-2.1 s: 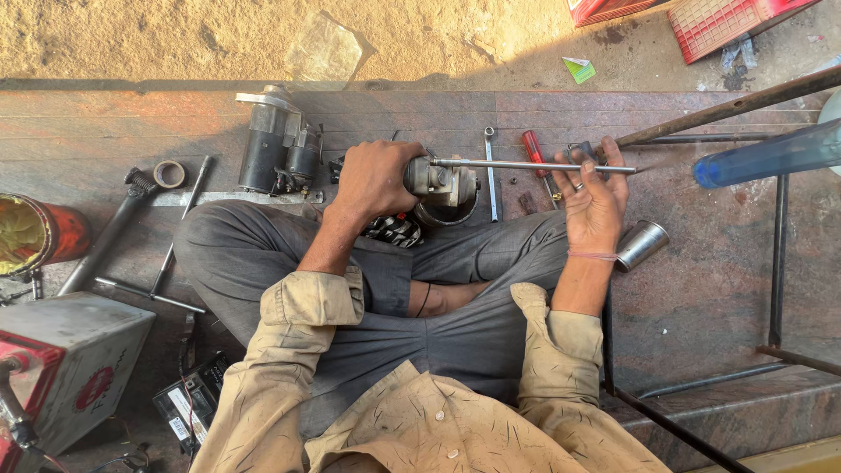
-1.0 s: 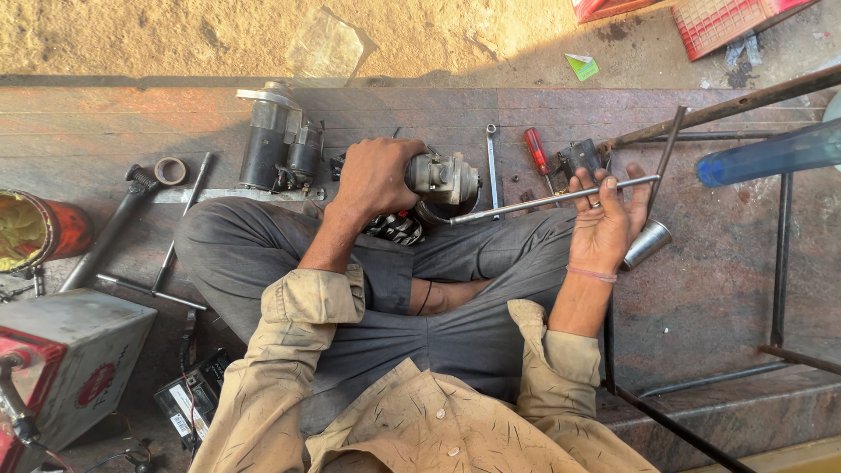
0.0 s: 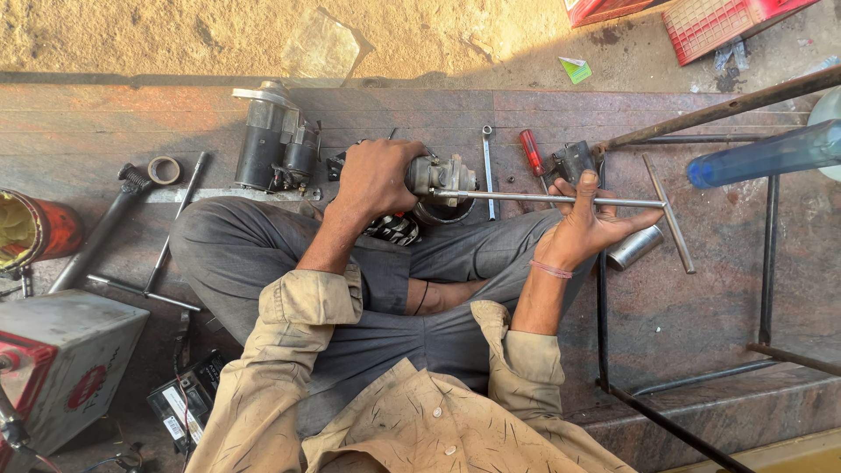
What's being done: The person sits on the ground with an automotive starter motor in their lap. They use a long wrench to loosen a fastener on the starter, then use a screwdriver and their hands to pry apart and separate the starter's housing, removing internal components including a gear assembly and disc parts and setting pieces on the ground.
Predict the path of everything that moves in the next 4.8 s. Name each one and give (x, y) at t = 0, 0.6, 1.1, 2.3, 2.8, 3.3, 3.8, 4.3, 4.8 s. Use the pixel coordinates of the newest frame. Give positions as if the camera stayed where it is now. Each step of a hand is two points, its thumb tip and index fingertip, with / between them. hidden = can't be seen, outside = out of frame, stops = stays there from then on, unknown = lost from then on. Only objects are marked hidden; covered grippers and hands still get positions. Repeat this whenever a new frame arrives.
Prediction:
T-handle socket wrench: (549, 198) (496, 223) (575, 213) (542, 191) (541, 181) (528, 167) (529, 213) (547, 208) (526, 190)
right hand: (587, 176)/(662, 204) (582, 191)/(578, 194) (787, 229)/(747, 208) (624, 157)/(690, 148) (665, 141)/(655, 165) (659, 165)/(644, 181) (621, 178)/(595, 177) (693, 200)/(684, 164) (673, 230)/(650, 179)

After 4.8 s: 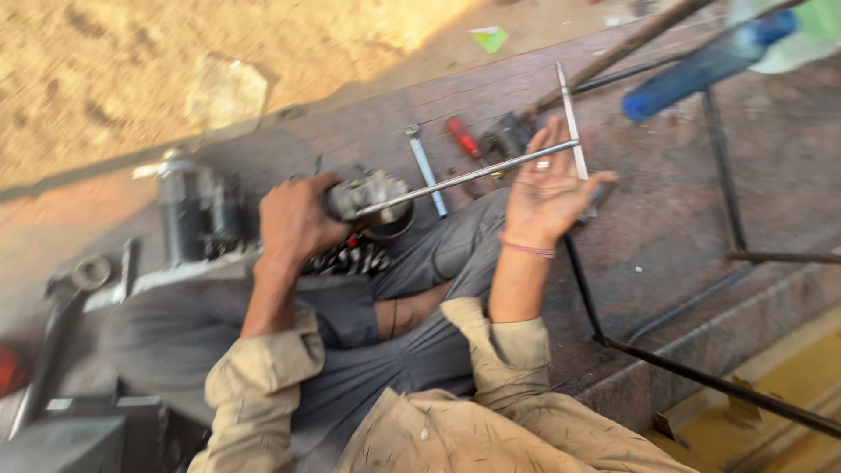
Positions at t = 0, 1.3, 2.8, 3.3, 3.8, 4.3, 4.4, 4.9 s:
T-handle socket wrench: (470, 176) (459, 187) (478, 179) (478, 183) (481, 187) (484, 197) (485, 197) (480, 181)
dark cylindrical solenoid: (340, 201) (339, 206) (351, 205) (354, 209) (359, 206) (360, 202) stops
left hand: (351, 222)/(343, 183) (346, 227)/(343, 187) (363, 226)/(353, 190) (371, 245)/(382, 182) (394, 210)/(376, 186) (378, 191)/(379, 162) (376, 189)/(378, 158) (368, 189)/(372, 155)
right hand: (619, 175)/(585, 131) (532, 156)/(539, 144) (541, 152)/(543, 133) (539, 162)/(579, 135) (590, 157)/(587, 140) (557, 132)/(533, 138) (584, 122)/(554, 119) (612, 158)/(594, 122)

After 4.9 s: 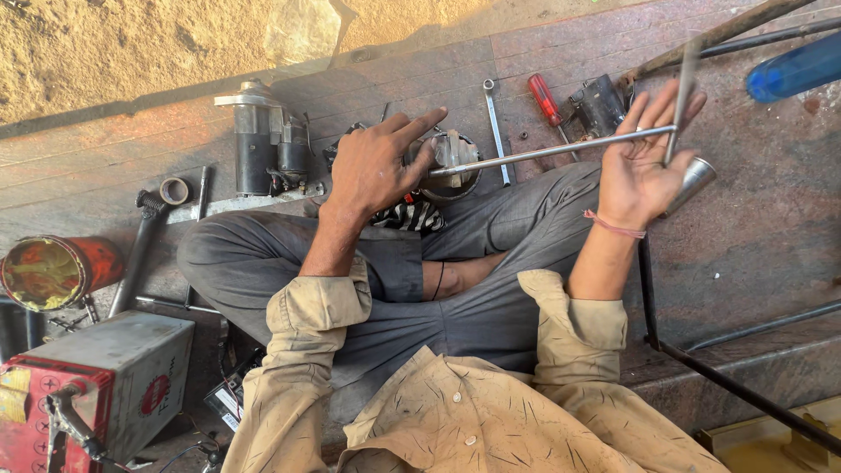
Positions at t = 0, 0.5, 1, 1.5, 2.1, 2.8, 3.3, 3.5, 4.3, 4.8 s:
T-handle socket wrench: (552, 151) (552, 171) (554, 145) (548, 167) (539, 149) (548, 151) (555, 145) (550, 147) (552, 142) (556, 142)
left hand: (433, 144)/(442, 109) (429, 141)/(440, 108) (424, 143)/(434, 112) (432, 147)/(442, 116) (428, 144)/(436, 113) (431, 149)/(438, 113) (428, 140)/(432, 110) (427, 143)/(433, 112) (429, 141)/(432, 119) (429, 142)/(432, 126)
right hand: (718, 143)/(708, 96) (700, 100)/(679, 79) (714, 135)/(700, 98) (668, 126)/(648, 117) (613, 124)/(620, 121) (627, 116)/(635, 107) (645, 123)/(656, 102) (634, 121)/(640, 112) (627, 120)/(647, 100) (635, 118)/(658, 99)

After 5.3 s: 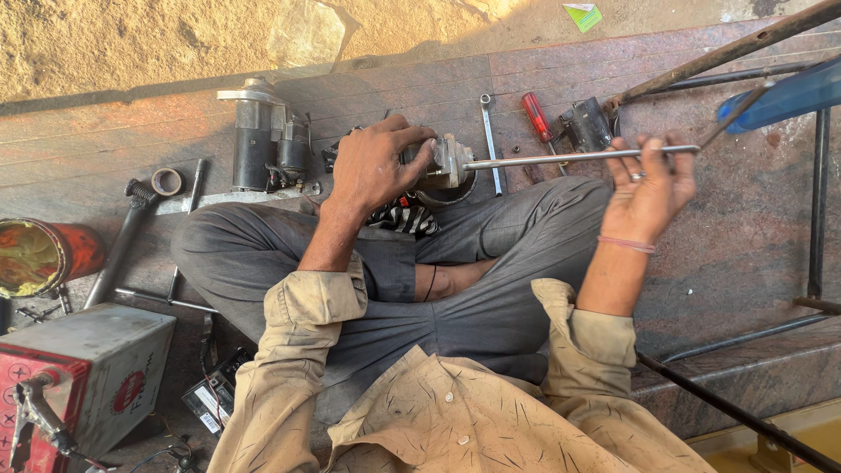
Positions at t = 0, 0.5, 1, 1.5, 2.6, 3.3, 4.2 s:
T-handle socket wrench: (578, 156) (540, 289) (515, 268) (463, 217) (468, 188) (490, 160) (490, 160)
silver starter drive housing: (451, 160) (453, 164) (451, 157) (452, 168) (459, 173) (467, 186) (467, 180)
dark cylindrical solenoid: (413, 155) (418, 156) (418, 155) (420, 160) hidden (425, 177) (427, 172)
small bolt: hidden hidden hidden (504, 136) (481, 123) (445, 134) (445, 134)
long thin metal rod: hidden hidden hidden hidden hidden (339, 20) (483, 110)
left hand: (431, 147)/(429, 140) (436, 151)/(430, 140) (436, 153)/(428, 122) (442, 162)/(435, 122) (466, 181)/(455, 133) (487, 228)/(471, 205) (494, 219)/(477, 199)
right hand: (651, 139)/(668, 134) (555, 237)/(562, 223) (441, 196)/(442, 178) (501, 152)/(492, 136) (486, 133)/(488, 121) (363, 43)/(367, 38) (473, 106)/(464, 89)

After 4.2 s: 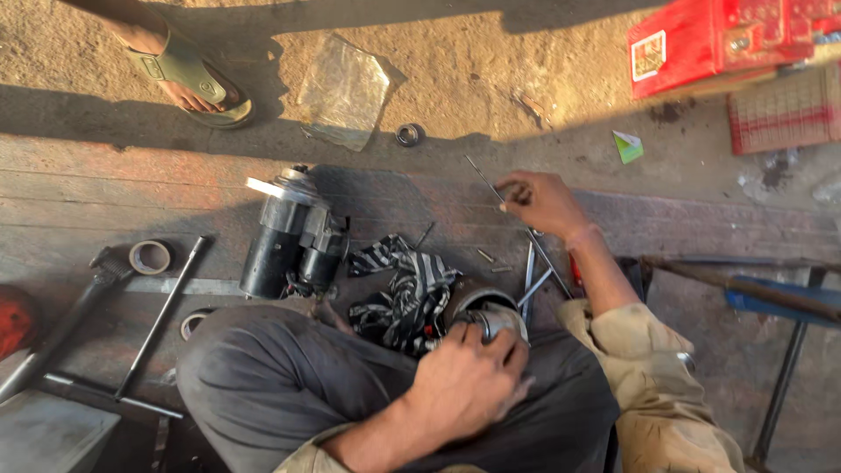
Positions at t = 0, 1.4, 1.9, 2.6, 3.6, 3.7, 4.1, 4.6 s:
silver starter drive housing: (503, 328) (475, 324) (478, 330) (507, 321) stops
dark cylindrical solenoid: (470, 326) (415, 238) (453, 212) (458, 271) stops
long thin metal rod: (516, 221) (508, 284) (508, 284) (508, 284) hidden hidden hidden hidden
left hand: (527, 388)/(510, 354) (428, 178)/(414, 183) (488, 192)/(464, 166) (472, 369)/(492, 293) (473, 337)/(486, 286) stops
right hand: (506, 209)/(500, 189) (508, 320)/(483, 302) (511, 333)/(485, 310) (564, 302)/(518, 296) (527, 304)/(506, 297) (526, 304)/(506, 296) (549, 311)/(515, 311) (538, 320)/(512, 318)

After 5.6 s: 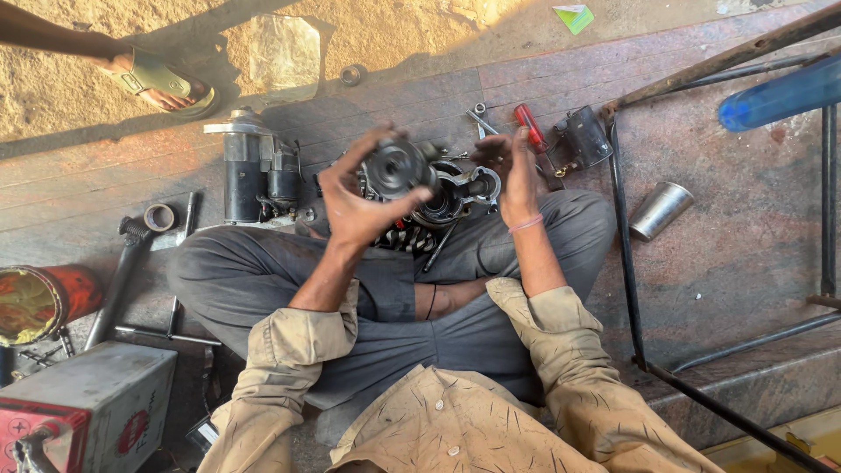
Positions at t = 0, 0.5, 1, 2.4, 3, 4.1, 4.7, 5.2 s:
silver starter drive housing: (460, 193) (436, 194) (411, 200) (422, 148) (398, 162) stops
gear assembly with round disc: (398, 171) (347, 145) (350, 148) (373, 161) (365, 153) (341, 141) (388, 162) (393, 167)
black and white striped rag: (401, 234) (401, 234) (401, 234) (401, 234) (401, 234) (386, 218) (392, 198) (398, 208)
left hand: (424, 191)/(396, 137) (361, 132)/(334, 130) (324, 121)/(331, 134) (345, 125)/(368, 143) (329, 123)/(351, 128) (368, 129)/(323, 134) (379, 136)/(381, 158) (376, 140)/(395, 156)
right hand: (528, 131)/(483, 145) (521, 132)/(480, 151) (505, 162)/(473, 171) (528, 108)/(514, 117) (503, 82)/(514, 106) (420, 178)/(400, 178) (391, 222)/(385, 214) (394, 205)/(411, 186)

